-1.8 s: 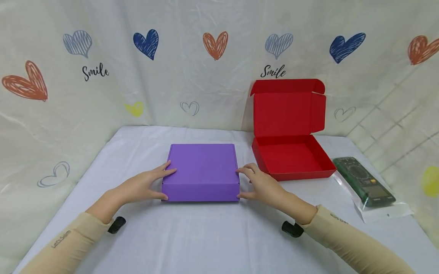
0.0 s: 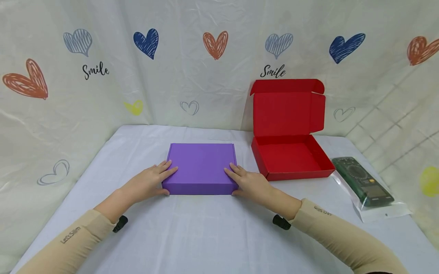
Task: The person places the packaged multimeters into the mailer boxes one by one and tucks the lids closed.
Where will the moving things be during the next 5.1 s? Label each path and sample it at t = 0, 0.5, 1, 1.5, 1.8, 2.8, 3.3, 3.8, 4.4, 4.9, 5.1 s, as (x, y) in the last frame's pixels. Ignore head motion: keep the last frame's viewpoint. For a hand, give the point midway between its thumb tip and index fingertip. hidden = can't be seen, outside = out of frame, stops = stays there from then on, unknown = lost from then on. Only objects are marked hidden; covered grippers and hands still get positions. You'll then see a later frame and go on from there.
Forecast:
purple mailer box: (201, 168) (201, 168) (201, 167) (201, 167) (201, 167) (201, 167) (186, 162) (167, 155) (161, 154) stops
left hand: (177, 182) (177, 181) (179, 180) (176, 176) (176, 176) (173, 173) (158, 169) (139, 164) (133, 162) (135, 154) (153, 141)
right hand: (235, 183) (234, 183) (235, 181) (237, 178) (236, 178) (238, 172) (223, 168) (202, 160) (196, 157) (203, 156) (218, 151)

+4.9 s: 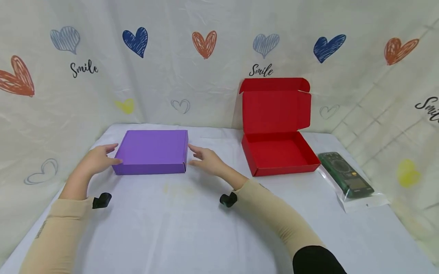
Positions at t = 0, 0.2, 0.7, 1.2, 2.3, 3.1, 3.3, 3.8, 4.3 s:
red mailer box: (278, 140) (278, 140) (278, 140) (278, 140) (277, 140) (273, 141) (270, 142) (259, 142) (254, 144)
left hand: (125, 152) (144, 139) (200, 130) (232, 140) (258, 148) (250, 150) (248, 150) (236, 151) (229, 152)
right hand: (194, 153) (208, 149) (264, 134) (305, 133) (316, 143) (310, 147) (308, 148) (297, 148) (292, 151)

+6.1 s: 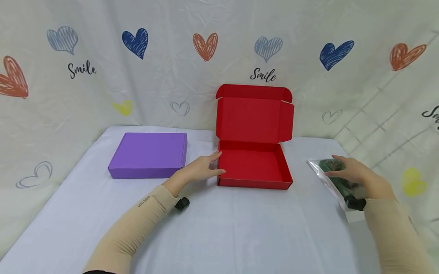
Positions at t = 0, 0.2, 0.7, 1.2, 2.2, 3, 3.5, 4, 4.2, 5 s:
green multimeter in plastic bag: (343, 183) (344, 185) (344, 186) (345, 185) (347, 167) (326, 153) (294, 145) (270, 144) (261, 147) (251, 153)
right hand: (337, 165) (342, 171) (344, 173) (345, 174) (345, 157) (324, 147) (294, 143) (273, 145) (264, 147) (251, 154)

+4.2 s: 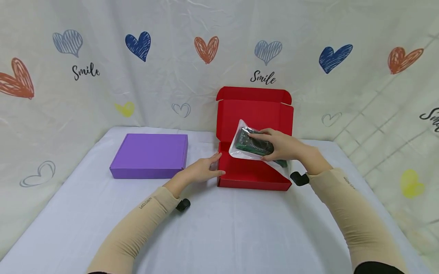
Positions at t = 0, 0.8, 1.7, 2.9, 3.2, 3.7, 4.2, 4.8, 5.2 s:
green multimeter in plastic bag: (261, 148) (251, 154) (248, 162) (248, 165) stops
left hand: (229, 163) (229, 164) (229, 165) (229, 165) (229, 164) (228, 165) (228, 165) (218, 133) (216, 122)
right hand: (263, 149) (251, 155) (248, 163) (247, 166) (246, 166) (247, 167) (254, 161) (291, 128) (304, 122)

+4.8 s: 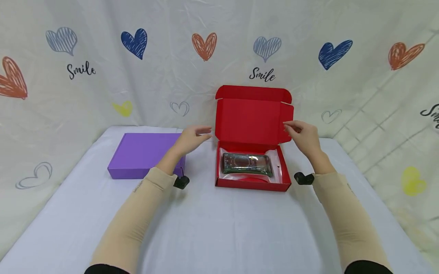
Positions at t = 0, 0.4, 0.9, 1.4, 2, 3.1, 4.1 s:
red mailer box: (252, 149) (252, 149) (254, 150) (254, 149) (255, 150) (255, 154) (255, 163)
left hand: (217, 132) (215, 120) (223, 121) (224, 123) (224, 128) (225, 139) (222, 149)
right hand: (291, 125) (304, 119) (299, 121) (299, 124) (296, 130) (294, 146) (299, 152)

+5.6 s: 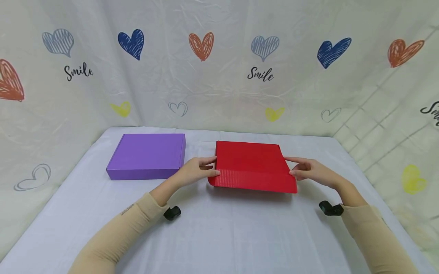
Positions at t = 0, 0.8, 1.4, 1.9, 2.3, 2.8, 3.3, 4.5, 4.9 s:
left hand: (224, 164) (224, 167) (222, 164) (220, 167) (220, 169) (214, 177) (215, 182) (219, 183) (220, 184)
right hand: (294, 166) (295, 169) (290, 169) (287, 172) (279, 175) stops

